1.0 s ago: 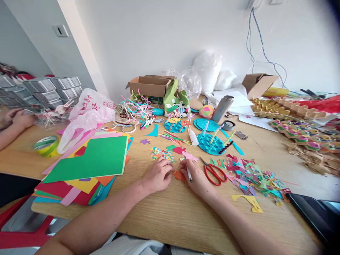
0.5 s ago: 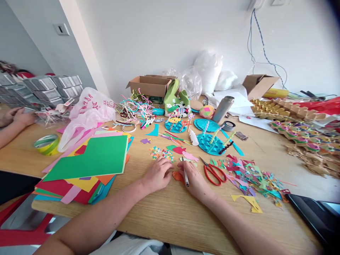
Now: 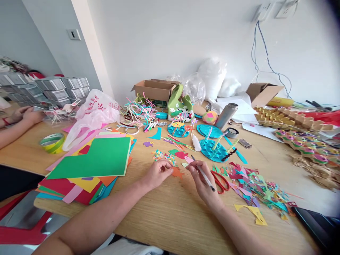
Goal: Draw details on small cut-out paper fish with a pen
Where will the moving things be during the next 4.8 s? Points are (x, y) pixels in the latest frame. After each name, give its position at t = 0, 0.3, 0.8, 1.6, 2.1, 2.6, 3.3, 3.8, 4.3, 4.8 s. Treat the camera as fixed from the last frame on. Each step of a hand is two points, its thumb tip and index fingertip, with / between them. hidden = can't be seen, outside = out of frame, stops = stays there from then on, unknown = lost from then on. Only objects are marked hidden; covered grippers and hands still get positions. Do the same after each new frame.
white pen with black tip: (205, 177) (202, 178) (217, 174) (219, 164) (214, 168) (209, 167) (205, 172) (206, 172) (207, 175) (205, 182)
orange paper fish: (177, 172) (177, 173) (187, 163) (192, 163) stops
purple paper fish: (147, 144) (147, 144) (147, 144) (147, 144) (147, 144) (147, 144) (147, 144) (148, 144) (149, 144) (182, 173)
left hand: (173, 170)/(171, 173) (174, 170)/(172, 174) (174, 164)/(174, 163) (171, 161)/(169, 160) (169, 161)/(168, 159) (159, 155)/(159, 151) (149, 139)/(147, 137) unknown
right hand: (190, 168)/(190, 168) (184, 172)/(186, 169) (195, 163)/(200, 163) (201, 159)/(205, 158) (199, 161)/(201, 160) (197, 162)/(199, 160) (196, 164)/(196, 162) (197, 165)/(197, 163) (197, 166)/(196, 164) (188, 173)/(190, 170)

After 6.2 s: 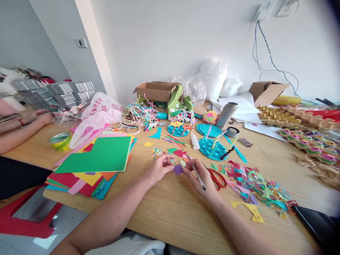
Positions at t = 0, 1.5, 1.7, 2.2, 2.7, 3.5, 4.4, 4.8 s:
white pen with black tip: (198, 176) (192, 181) (194, 178) (199, 177) (208, 170) (187, 163) stops
left hand: (177, 168)/(176, 160) (171, 177)/(177, 178) (171, 178)/(179, 177) (168, 175)/(172, 177) (163, 169)/(170, 172) (163, 171)/(169, 177) stops
right hand: (183, 169)/(187, 168) (184, 174)/(180, 178) (186, 170)/(183, 173) (189, 167)/(184, 170) (199, 160)/(190, 155) (176, 164)/(180, 165) (175, 163)/(179, 169) (174, 163)/(179, 169)

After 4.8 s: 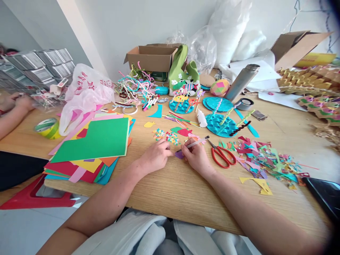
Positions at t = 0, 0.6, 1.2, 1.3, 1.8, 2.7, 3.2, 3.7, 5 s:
white pen with black tip: (193, 144) (193, 144) (201, 143) (200, 143) (198, 143) (194, 144) stops
left hand: (167, 153)/(173, 157) (166, 153)/(175, 156) (166, 153)/(175, 157) (165, 152)/(174, 157) (163, 153)/(178, 148) (162, 153)/(176, 148) (168, 152)/(176, 157) stops
right hand: (179, 144)/(184, 150) (179, 144)/(185, 149) (186, 140)/(190, 147) (184, 141)/(189, 147) (183, 141)/(188, 147) (180, 144)/(185, 149) stops

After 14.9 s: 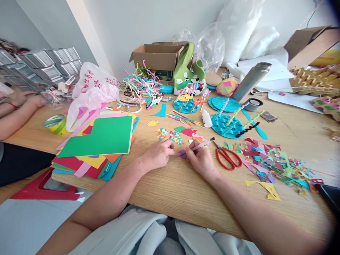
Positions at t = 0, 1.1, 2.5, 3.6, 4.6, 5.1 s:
white pen with black tip: (199, 146) (214, 148) (206, 146) (201, 144) stops
left hand: (169, 152)/(180, 157) (164, 146)/(175, 151) (173, 159)/(185, 157) (172, 160)/(184, 158) stops
right hand: (185, 149)/(189, 154) (195, 142)/(200, 148) (189, 143)/(193, 146) (186, 144)/(191, 148) stops

